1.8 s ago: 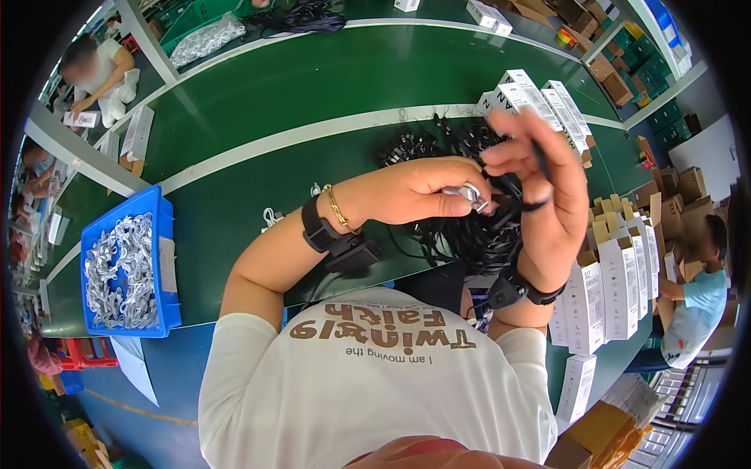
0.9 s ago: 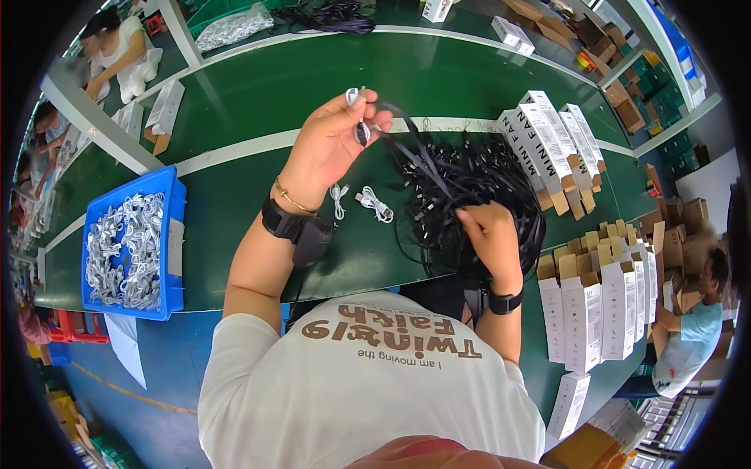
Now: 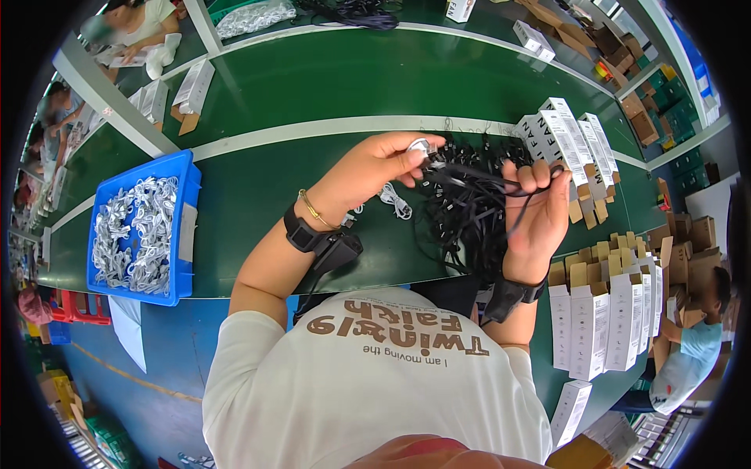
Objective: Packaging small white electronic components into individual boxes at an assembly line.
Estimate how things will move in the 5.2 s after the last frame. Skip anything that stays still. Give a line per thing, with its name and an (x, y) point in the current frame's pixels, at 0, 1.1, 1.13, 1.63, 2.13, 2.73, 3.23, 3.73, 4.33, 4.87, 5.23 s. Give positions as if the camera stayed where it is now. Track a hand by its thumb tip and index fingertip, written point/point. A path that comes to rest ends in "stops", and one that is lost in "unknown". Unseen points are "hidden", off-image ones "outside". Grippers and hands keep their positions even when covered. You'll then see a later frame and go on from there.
coiled white USB cable: (419, 149) (452, 172) (446, 169) (459, 140) (449, 177) (485, 194) (413, 131) (462, 134) (473, 180) hidden hidden
black lanyard: (493, 181) (432, 178) (429, 176) (444, 139) (463, 165) (490, 187) (418, 136) (469, 147) (480, 191) hidden hidden
white mini fan box: (192, 91) (192, 91) (192, 91) (192, 91) (192, 91) (221, 64) (375, 60) (538, 169) (546, 200) (550, 224) (570, 192)
left hand: (423, 155)/(438, 147) (428, 193)/(428, 189) (421, 179)/(421, 175) (435, 163)/(432, 147) (297, 93)/(301, 89) (261, 65)/(263, 61) (412, 109)/(415, 94) (446, 180)/(447, 138) (455, 201)/(460, 129) (462, 210)/(485, 148) (489, 184)/(469, 99)
right hand: (562, 171)/(544, 161) (448, 200)/(449, 191) (444, 205)/(444, 196) (451, 158)/(439, 131) (473, 168)/(459, 148) (494, 191)/(490, 168) (427, 148)/(426, 108) (470, 155)/(472, 134) (478, 205)/(485, 180) (465, 246)/(483, 225) (482, 229)/(541, 187)

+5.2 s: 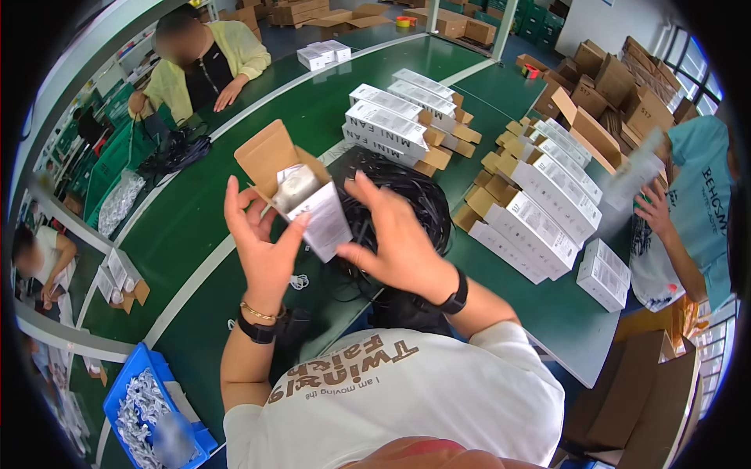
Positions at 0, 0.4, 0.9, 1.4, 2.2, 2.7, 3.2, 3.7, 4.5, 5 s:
white mini fan box: (307, 202) (421, 183) (530, 190) (540, 216) stops
white mini fan box: (386, 124) (386, 124) (386, 124) (386, 124) (354, 114) (221, 220) (211, 232) stops
white mini fan box: (387, 103) (387, 103) (387, 103) (387, 103) (340, 93) (195, 236) (178, 246) stops
black lanyard: hidden hidden hidden hidden hidden hidden hidden hidden (378, 184) (146, 229)
left hand: (316, 221)/(256, 177) (307, 289)/(291, 227) (210, 262)/(185, 223) (211, 266)/(183, 226) (198, 274)/(168, 231) (185, 289)/(149, 249) (189, 285)/(158, 243) (213, 274)/(189, 230) (358, 178)/(368, 172) (46, 263)/(51, 259)
right hand: (342, 255)/(349, 188) (444, 237)/(477, 160) (525, 179)/(532, 153) (439, 130)/(435, 122) (372, 72)/(364, 69) (208, 189)/(202, 193) (211, 211)/(193, 219) (397, 183)/(390, 171) (395, 191)/(400, 157) (407, 218)/(390, 197)

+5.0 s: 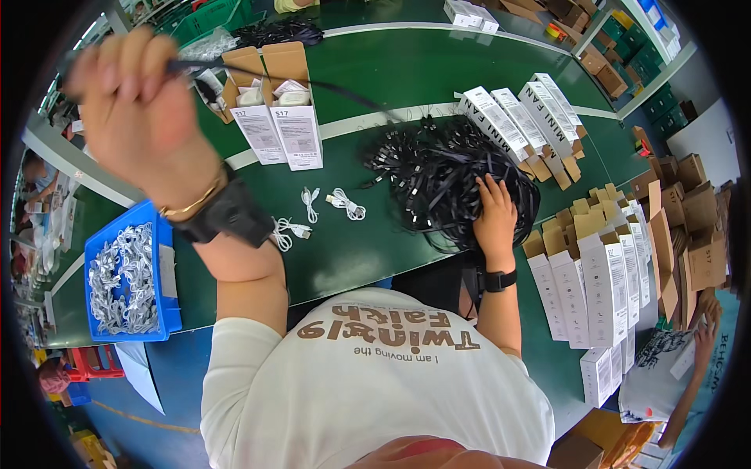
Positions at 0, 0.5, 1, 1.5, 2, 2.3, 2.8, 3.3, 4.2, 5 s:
black lanyard: (241, 70) (455, 166) (442, 151) (442, 125) (376, 173) (403, 168) (388, 169) (375, 170) (350, 177) (299, 100)
coiled white USB cable: (343, 200) (343, 200) (343, 200) (343, 200) (343, 200) (343, 200) (351, 207) (386, 180) (342, 183) (287, 98)
left hand: (87, 62)/(96, 58) (440, 147)/(452, 142) (409, 170)/(436, 173) (326, 153)/(353, 156) (369, 150)/(382, 150) (365, 177)/(368, 191) (346, 200)/(349, 196) (368, 180)/(372, 171) (347, 181)/(339, 173) (295, 128)/(276, 96)
right hand: (484, 207)/(480, 180) (477, 176)/(474, 150) (481, 110)/(455, 95) (525, 114)/(566, 90) (379, 189)/(377, 179) (433, 149)/(421, 164) (467, 157)/(446, 153) (385, 180)/(376, 177) (362, 178)/(355, 166) (305, 100)/(302, 83)

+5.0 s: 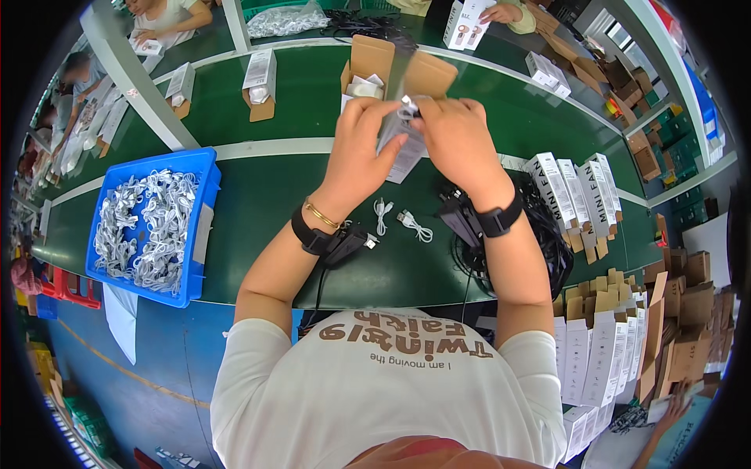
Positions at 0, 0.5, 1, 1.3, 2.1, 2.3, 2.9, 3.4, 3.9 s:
white mini fan box: (405, 129) (432, 145) (432, 148) (430, 149) (447, 158) (446, 156) (452, 163) (446, 150) (549, 217)
black lanyard: (414, 115) (432, 152) (427, 160) (427, 163) hidden hidden hidden hidden hidden
coiled white USB cable: (406, 109) (433, 146) (426, 160) (420, 162) hidden hidden hidden hidden hidden
left hand: (400, 141)/(397, 103) (423, 172)/(418, 109) (424, 177)/(421, 112) (427, 177)/(417, 111) (432, 189)/(434, 120) (435, 190)/(433, 122) (434, 195)/(439, 125) (433, 185)/(428, 115) (434, 240)/(451, 203)
right hand: (421, 119)/(422, 100) (444, 158)/(441, 138) (442, 161)/(437, 151) (447, 172)/(439, 159) (456, 195)/(440, 173) (458, 168)/(447, 146) (465, 172)/(454, 156) (449, 178)/(451, 147) (526, 250)/(599, 226)

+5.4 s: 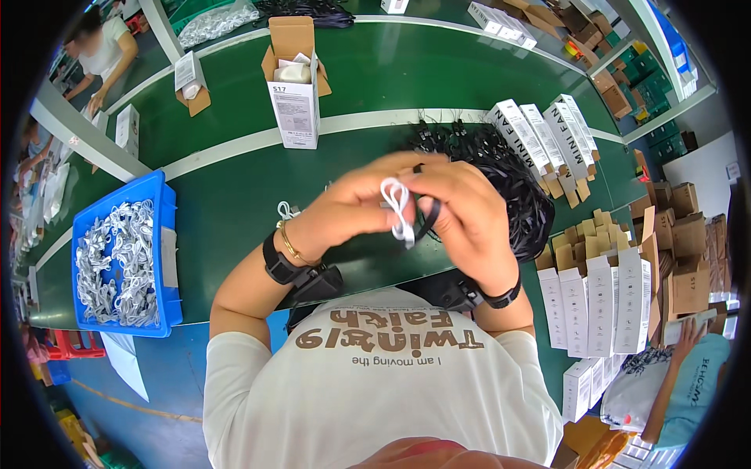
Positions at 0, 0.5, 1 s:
coiled white USB cable: (398, 211) (299, 132) (303, 143)
black lanyard: (429, 211) (419, 146) (376, 177)
left hand: (398, 216)/(410, 201) (299, 148)/(317, 142) (305, 160)/(320, 144)
right hand: (433, 193)/(420, 173) (549, 207)/(527, 185) (419, 208)/(409, 193)

